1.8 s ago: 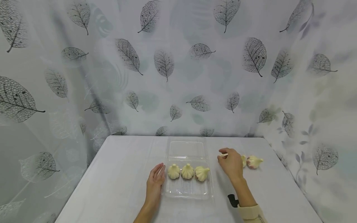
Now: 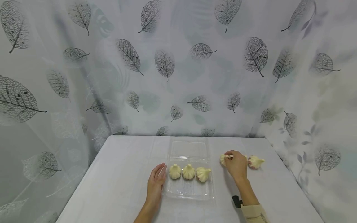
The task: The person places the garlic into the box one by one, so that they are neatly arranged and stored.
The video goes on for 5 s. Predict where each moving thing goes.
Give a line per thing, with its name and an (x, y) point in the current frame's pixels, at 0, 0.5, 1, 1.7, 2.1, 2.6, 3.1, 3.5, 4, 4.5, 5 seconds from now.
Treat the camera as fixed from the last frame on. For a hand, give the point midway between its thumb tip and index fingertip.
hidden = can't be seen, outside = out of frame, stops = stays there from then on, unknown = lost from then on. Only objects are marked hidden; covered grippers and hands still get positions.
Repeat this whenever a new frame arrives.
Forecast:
white garlic bulb: (224, 159) (223, 157) (221, 156) (216, 157) (212, 160) (210, 164) (207, 169) (204, 174) (203, 180) (201, 184) (202, 187)
right hand: (227, 156) (227, 154) (226, 153) (221, 156) (217, 159) (216, 163) (213, 169) (209, 173) (208, 179) (206, 184) (206, 186)

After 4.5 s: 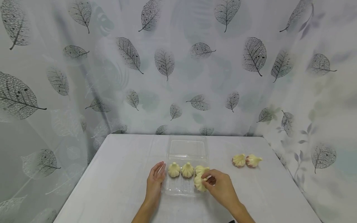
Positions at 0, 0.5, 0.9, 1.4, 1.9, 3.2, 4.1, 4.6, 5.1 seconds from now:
right hand: (205, 182) (204, 184) (204, 186) (205, 188) (209, 185) (253, 156) (260, 156) (261, 158) (263, 158)

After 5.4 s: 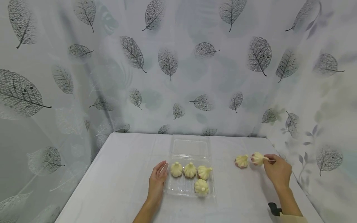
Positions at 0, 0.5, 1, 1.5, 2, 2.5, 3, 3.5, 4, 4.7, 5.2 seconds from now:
purple-tinged garlic bulb: (257, 159) (256, 158) (256, 157) (250, 159) (244, 160) (238, 161) (233, 162) (227, 164) (220, 165) (210, 169) (203, 171)
right hand: (268, 158) (267, 157) (267, 157) (260, 158) (254, 159) (248, 160) (243, 161) (237, 163) (230, 164) (218, 168) (211, 169)

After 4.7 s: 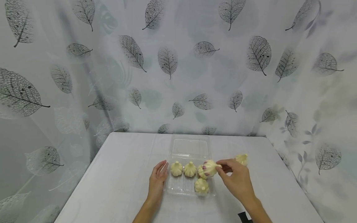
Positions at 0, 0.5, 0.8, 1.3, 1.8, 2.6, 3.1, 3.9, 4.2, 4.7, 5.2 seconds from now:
purple-tinged garlic bulb: (210, 168) (204, 170) (200, 171) (195, 174) (191, 178) (186, 181) (187, 184) stops
right hand: (219, 167) (211, 168) (208, 170) (203, 172) (197, 174) (191, 178) (191, 182) (190, 183) (193, 180) (206, 168) (226, 157)

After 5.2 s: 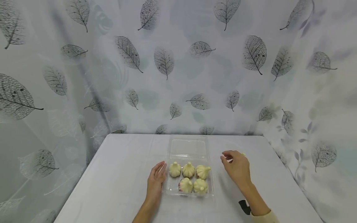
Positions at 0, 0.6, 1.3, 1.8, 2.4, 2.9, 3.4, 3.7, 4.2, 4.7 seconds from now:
white garlic bulb: (238, 160) (238, 160) (238, 160) (238, 160) (237, 158) (235, 155) (232, 155) (229, 155) (223, 156) (215, 158)
right hand: (224, 156) (239, 151) (246, 153) (246, 155) (245, 153) (244, 150) (240, 151) (237, 151) (231, 152) (223, 154)

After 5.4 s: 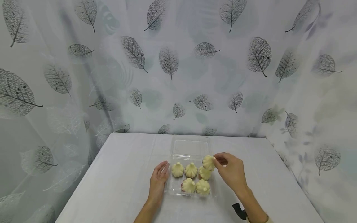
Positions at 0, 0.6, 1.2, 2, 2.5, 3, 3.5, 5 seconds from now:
white garlic bulb: (209, 162) (203, 166) (196, 168) (188, 173) (184, 176) (178, 179) (175, 183) (176, 185)
right hand: (216, 160) (209, 162) (202, 165) (193, 170) (188, 172) (182, 175) (179, 178) (190, 169)

